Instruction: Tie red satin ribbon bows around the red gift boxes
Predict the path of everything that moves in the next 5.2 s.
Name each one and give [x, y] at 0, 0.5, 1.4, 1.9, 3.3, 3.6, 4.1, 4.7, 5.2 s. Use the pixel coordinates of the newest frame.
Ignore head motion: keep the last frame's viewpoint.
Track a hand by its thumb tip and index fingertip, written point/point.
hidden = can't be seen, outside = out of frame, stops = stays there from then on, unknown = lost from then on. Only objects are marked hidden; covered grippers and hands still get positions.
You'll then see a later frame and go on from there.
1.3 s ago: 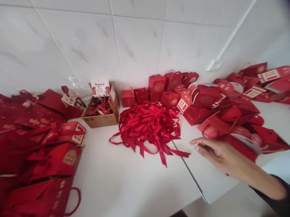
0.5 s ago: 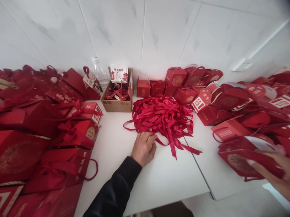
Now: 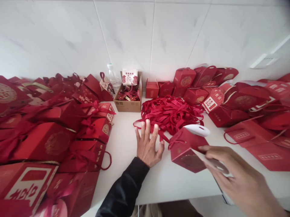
small red gift box with cord handle: [188, 150] [164, 152] [164, 152] [159, 152] [164, 156] [164, 155] [165, 155] [165, 155] [166, 153]
red satin ribbon: hidden hidden [182, 144] [205, 159] [197, 169] [185, 156] [179, 154] [177, 155] [168, 148]
left hand: [162, 142]/[158, 124] [138, 148]/[129, 130] [167, 164]/[166, 140] [152, 159]/[157, 146] [159, 159]/[166, 153] [163, 158]/[168, 153] [162, 156]/[168, 151] [163, 154]/[167, 151] [158, 152]/[162, 152]
right hand: [213, 162]/[208, 157] [176, 153]/[174, 146] [176, 135]/[173, 132] [213, 149]/[209, 144] [193, 171]/[195, 176] [178, 156]/[180, 161] [175, 152]/[177, 157] [176, 154]/[177, 157] [167, 149]/[163, 146]

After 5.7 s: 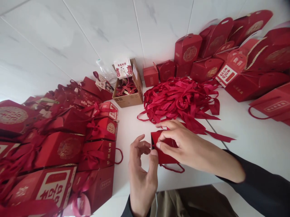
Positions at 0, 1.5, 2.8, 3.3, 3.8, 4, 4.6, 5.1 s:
small red gift box with cord handle: [163, 149] [169, 149] [177, 152] stops
red satin ribbon: [159, 145] [179, 141] [178, 145] [184, 146] [203, 150] [204, 149] [183, 135] [182, 128]
left hand: [152, 148]/[144, 137] [149, 145]/[151, 138] [143, 142]/[134, 140] [144, 145]/[150, 137] [155, 118]/[162, 117] [163, 117]/[160, 107] [168, 134]/[177, 132] [175, 133]/[182, 133]
right hand: [157, 143]/[160, 148] [184, 143]/[185, 146] [184, 136]/[201, 154] [204, 156]/[216, 173] [226, 120]/[218, 134] [212, 115]/[195, 120] unknown

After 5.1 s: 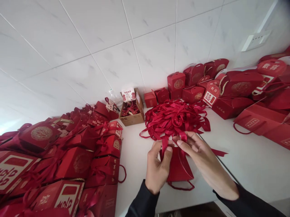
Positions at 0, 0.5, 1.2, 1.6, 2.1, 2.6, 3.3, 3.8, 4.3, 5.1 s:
red satin ribbon: [174, 140] [162, 124] [171, 140] [171, 144] [176, 148] [175, 162] [175, 161] [177, 156] [176, 159] [173, 153]
left hand: [170, 145]/[176, 145] [158, 124]/[166, 120] [169, 134]/[171, 154] [169, 141]/[168, 144] [162, 146]/[172, 148] [143, 163]/[148, 174] [156, 159]/[163, 166] [158, 149]/[169, 155] [155, 151]/[160, 149] [169, 155]/[168, 150]
right hand: [177, 137]/[177, 136] [169, 121]/[165, 121] [168, 135]/[167, 135] [181, 138]/[181, 151] [168, 144]/[169, 149] [212, 150]/[216, 159] [196, 156]/[197, 159] [193, 151]/[192, 153] [190, 160]/[189, 160] [179, 151]/[178, 151]

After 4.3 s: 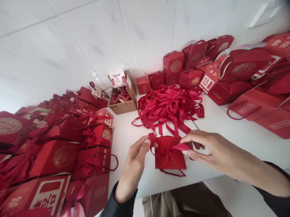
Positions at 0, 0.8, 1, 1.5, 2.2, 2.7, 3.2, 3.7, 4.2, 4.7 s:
red satin ribbon: [169, 149] [166, 143] [167, 142] [168, 145] [167, 146] [167, 149] [159, 145] [165, 150] stops
left hand: [147, 141]/[153, 139] [162, 145]/[161, 140] [158, 141]/[156, 147] [159, 145]/[157, 144] [159, 145]/[154, 133] [153, 143]/[150, 143] [148, 141]/[147, 137] [155, 150]/[156, 149] [155, 148]/[156, 148] [152, 153]/[158, 151]
right hand: [184, 149]/[183, 148] [173, 141]/[172, 141] [177, 139]/[171, 135] [182, 137]/[179, 140] [179, 139]/[175, 140] [179, 139]/[178, 141] [164, 148]/[163, 153] [176, 141]/[173, 134] [177, 140]/[180, 143] [177, 146]/[176, 147]

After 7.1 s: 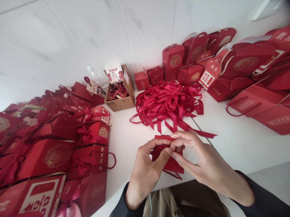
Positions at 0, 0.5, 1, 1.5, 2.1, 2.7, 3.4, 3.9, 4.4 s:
left hand: [171, 147]/[173, 145] [164, 150]/[165, 139] [161, 149]/[169, 147] [159, 149]/[163, 144] [159, 149]/[167, 153] [169, 160]/[174, 154] [156, 152]/[158, 155] [159, 154]/[157, 144] [158, 153]/[155, 143]
right hand: [176, 151]/[172, 137] [171, 147]/[164, 133] [171, 145]/[166, 138] [170, 143]/[168, 147] [169, 144]/[168, 145] [171, 141]/[170, 145] [174, 142]/[175, 146] [171, 144]/[168, 142] [171, 141]/[169, 145]

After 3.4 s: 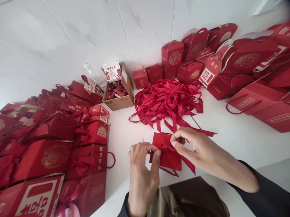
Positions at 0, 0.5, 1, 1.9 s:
red satin ribbon: [166, 148] [164, 148] [163, 150] [160, 149]
left hand: [155, 151]/[157, 154] [158, 153]/[156, 143] [157, 152]/[154, 142] [151, 151]/[151, 142]
right hand: [174, 141]/[174, 145] [170, 144]/[167, 141] [170, 141]/[168, 144] [171, 142]/[173, 144]

